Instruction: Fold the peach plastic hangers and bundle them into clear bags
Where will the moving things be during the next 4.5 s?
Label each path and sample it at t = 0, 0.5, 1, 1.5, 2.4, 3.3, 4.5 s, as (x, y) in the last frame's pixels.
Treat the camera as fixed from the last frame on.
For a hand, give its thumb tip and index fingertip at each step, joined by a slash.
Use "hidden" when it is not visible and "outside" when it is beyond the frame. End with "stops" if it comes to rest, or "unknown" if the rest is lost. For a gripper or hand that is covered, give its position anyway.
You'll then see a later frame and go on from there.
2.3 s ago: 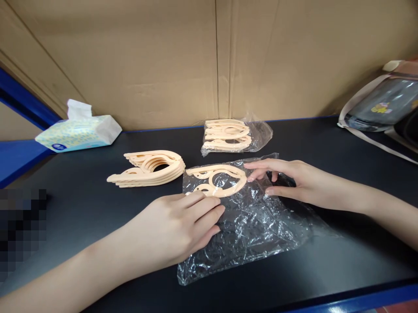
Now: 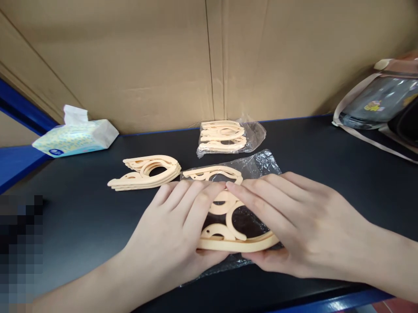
peach folded plastic hanger: (230, 219) (303, 162) (300, 189) (296, 199) (284, 214) (253, 216) (222, 224)
left hand: (230, 229)/(224, 185) (200, 263)/(211, 178) (205, 269)/(216, 184) (207, 268)/(216, 185) (207, 268)/(214, 186) (210, 270)/(217, 188) (209, 269)/(220, 190)
right hand: (245, 238)/(225, 193) (301, 175)/(286, 142) (313, 206)/(278, 174) (311, 212)/(277, 183) (309, 229)/(262, 193) (285, 225)/(260, 200) (260, 231)/(238, 206)

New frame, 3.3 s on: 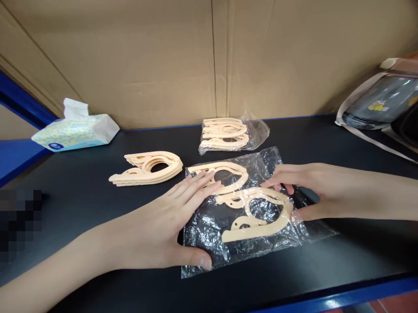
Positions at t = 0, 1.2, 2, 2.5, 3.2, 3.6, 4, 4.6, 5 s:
peach folded plastic hanger: (255, 213) (224, 220) stops
peach folded plastic hanger: (148, 165) (148, 165) (148, 165) (147, 165) (152, 157) (222, 189) (229, 192) (241, 184) (249, 194)
left hand: (211, 266)/(219, 185) (211, 265)/(222, 187) (200, 248)/(224, 187) (158, 178)/(160, 145) (163, 165)/(160, 146) (217, 210)/(211, 164) (224, 217)/(216, 165) (222, 213)/(213, 164) (224, 216)/(219, 173)
right hand: (287, 222)/(262, 197) (262, 228)/(240, 204) (262, 226)/(254, 231) (269, 204)/(274, 206) (274, 169)/(274, 170) (259, 203)/(247, 179) (262, 186)/(250, 172) (267, 183)/(258, 157) (253, 230)/(240, 164)

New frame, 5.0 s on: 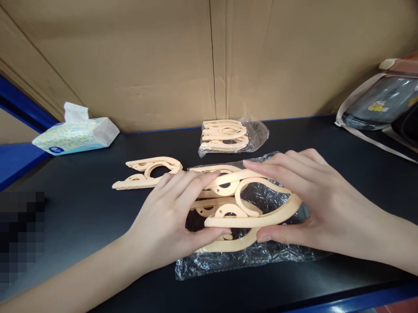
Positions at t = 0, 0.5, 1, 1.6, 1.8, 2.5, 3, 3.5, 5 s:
clear plastic bag: (242, 226) (242, 226) (242, 226) (242, 226) (242, 226) (242, 226) (242, 226) (242, 226) (251, 215)
peach folded plastic hanger: (223, 233) (223, 233) (223, 233) (223, 233) (223, 233) (223, 233) (223, 233) (223, 233) (233, 224)
peach folded plastic hanger: (250, 198) (256, 194) (322, 143) (302, 172) (291, 173) (294, 175) (309, 168) (334, 162) (231, 177)
left hand: (225, 219)/(219, 177) (228, 224)/(217, 170) (212, 205)/(210, 176) (212, 206)/(211, 175) (212, 207)/(210, 176) (214, 208)/(212, 180) (213, 208)/(212, 180) (214, 207)/(213, 180) (180, 178)/(199, 166)
right hand: (254, 234)/(240, 168) (257, 217)/(249, 164) (318, 160)/(310, 122) (301, 185)/(287, 155) (291, 188)/(281, 161) (293, 191)/(280, 158) (306, 184)/(295, 153) (328, 174)/(320, 141) (269, 174)/(259, 156)

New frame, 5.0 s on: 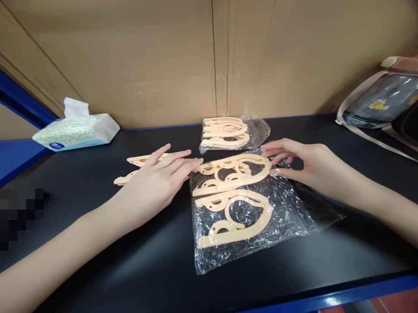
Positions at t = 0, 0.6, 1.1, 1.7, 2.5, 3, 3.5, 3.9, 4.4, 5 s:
clear plastic bag: (251, 209) (259, 217) (260, 220) (253, 218) stops
peach folded plastic hanger: (234, 217) (250, 232) (250, 236) (240, 234) (236, 234) stops
peach folded plastic hanger: (232, 173) (232, 185) (232, 188) (229, 184) (224, 183) (224, 183) (224, 183) hidden hidden hidden
peach folded plastic hanger: (142, 167) (142, 167) (142, 167) (142, 167) (142, 167) (151, 167) (164, 150) (230, 200) (243, 184) (256, 208)
left hand: (181, 173)/(200, 162) (196, 184)/(208, 176) (195, 183)/(203, 184) (187, 177)/(205, 173) (157, 186)/(163, 148) (159, 179)/(162, 148) (179, 165)/(170, 131) (233, 222)/(231, 171) (222, 208)/(217, 163) (243, 233)/(236, 178)
right hand: (269, 170)/(259, 152) (260, 180)/(251, 158) (260, 183)/(250, 160) (255, 186)/(248, 163) (255, 186)/(247, 163) (257, 187)/(246, 163) (283, 161)/(265, 148) (263, 192)/(248, 169) (271, 169)/(260, 157) (253, 227)/(239, 179)

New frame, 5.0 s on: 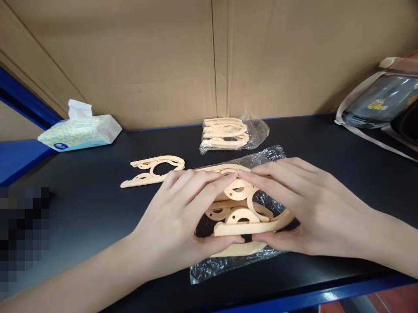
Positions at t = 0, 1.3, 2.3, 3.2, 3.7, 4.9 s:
clear plastic bag: (248, 216) (251, 199) (249, 203) stops
peach folded plastic hanger: (234, 240) (235, 211) (234, 214) hidden hidden hidden
peach folded plastic hanger: (253, 203) (297, 196) (247, 213) (239, 215) (236, 218) (234, 222)
left hand: (242, 230)/(235, 176) (209, 243)/(221, 174) (195, 223)/(219, 175) (201, 229)/(219, 175) (192, 242)/(220, 179) (192, 180)/(204, 162)
right hand: (252, 224)/(238, 177) (305, 212)/(275, 181) (281, 225)/(250, 189) (277, 232)/(244, 190) (273, 226)/(242, 189) (275, 228)/(243, 193)

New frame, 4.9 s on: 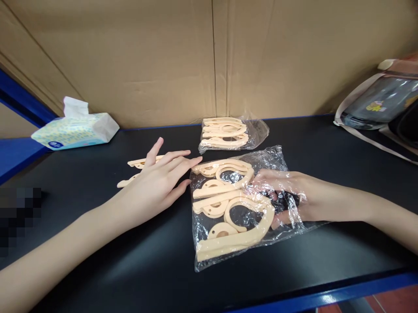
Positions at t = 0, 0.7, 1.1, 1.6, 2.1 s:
peach folded plastic hanger: (145, 169) (145, 169) (150, 173) (180, 163) (235, 203)
left hand: (191, 181)/(203, 162) (161, 192)/(169, 149) (153, 184)/(163, 147) (187, 178)/(189, 134) (222, 213)/(233, 172)
right hand: (275, 230)/(243, 193) (271, 228)/(240, 195) (276, 191)/(260, 180) (286, 150)/(286, 155) (263, 191)/(268, 194)

